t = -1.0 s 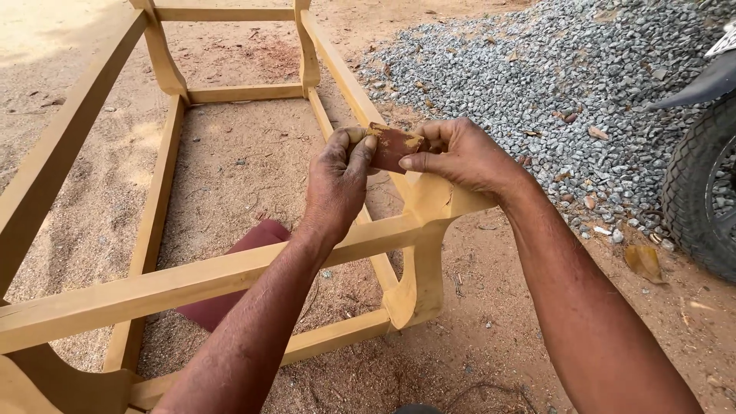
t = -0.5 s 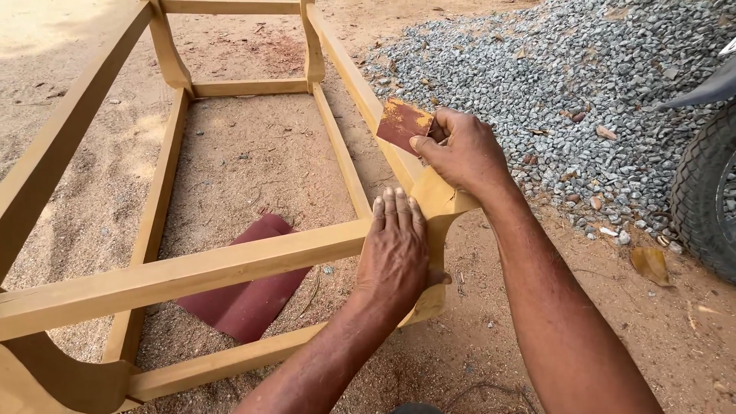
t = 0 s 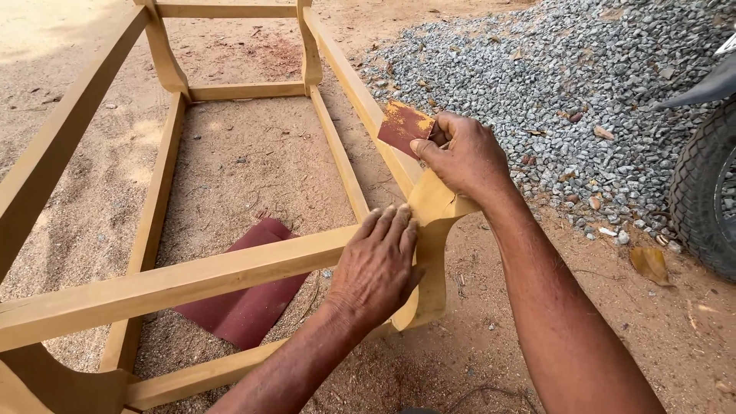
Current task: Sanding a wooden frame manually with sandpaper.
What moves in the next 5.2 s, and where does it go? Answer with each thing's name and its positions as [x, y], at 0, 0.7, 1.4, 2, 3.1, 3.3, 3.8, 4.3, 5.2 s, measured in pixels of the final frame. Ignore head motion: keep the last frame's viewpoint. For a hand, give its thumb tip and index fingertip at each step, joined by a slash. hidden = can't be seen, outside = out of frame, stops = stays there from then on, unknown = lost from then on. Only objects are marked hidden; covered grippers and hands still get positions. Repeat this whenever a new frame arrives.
small reddish-brown sandpaper piece: [405, 129] [676, 54] [570, 117] [440, 86] [431, 102] [432, 99] [432, 98] [432, 104] [425, 105]
left hand: [430, 265]/[407, 214] [374, 264]/[327, 247] [375, 262]/[329, 239] [459, 299]/[426, 240] [421, 289]/[398, 207] [438, 294]/[412, 213] [426, 292]/[405, 212] [485, 310]/[425, 225] [498, 256]/[424, 214]
right hand: [415, 147]/[427, 144] [563, 129]/[550, 121] [583, 140]/[583, 145] [447, 103]/[450, 99] [443, 116]/[445, 113] [447, 113]/[448, 110] [447, 113]/[447, 109] [446, 116]/[447, 112] [438, 116]/[440, 112]

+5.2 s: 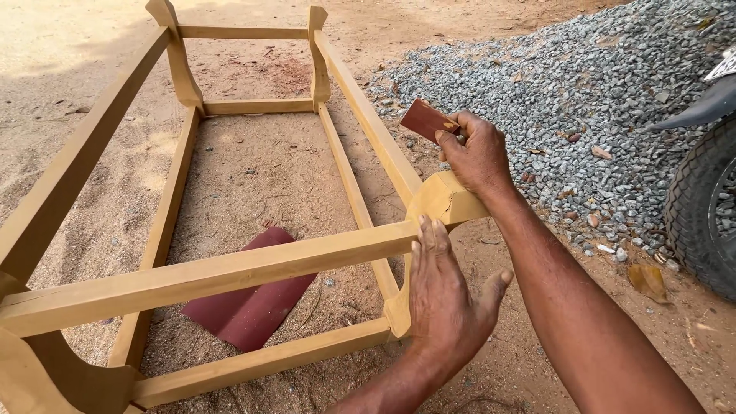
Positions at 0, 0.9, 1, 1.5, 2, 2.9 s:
small reddish-brown sandpaper piece: [428, 122] [408, 137] [409, 143] [451, 217] [442, 204] [433, 206]
left hand: [494, 262]/[426, 221] [404, 136]/[399, 134] [401, 139]/[396, 139] [426, 230]/[428, 224] [428, 221]/[423, 197] [439, 218]/[420, 199]
right hand: [440, 132]/[442, 129] [422, 143]/[419, 128] [424, 139]/[419, 132] [449, 112]/[433, 126] [438, 128]/[432, 137] [440, 125]/[433, 133]

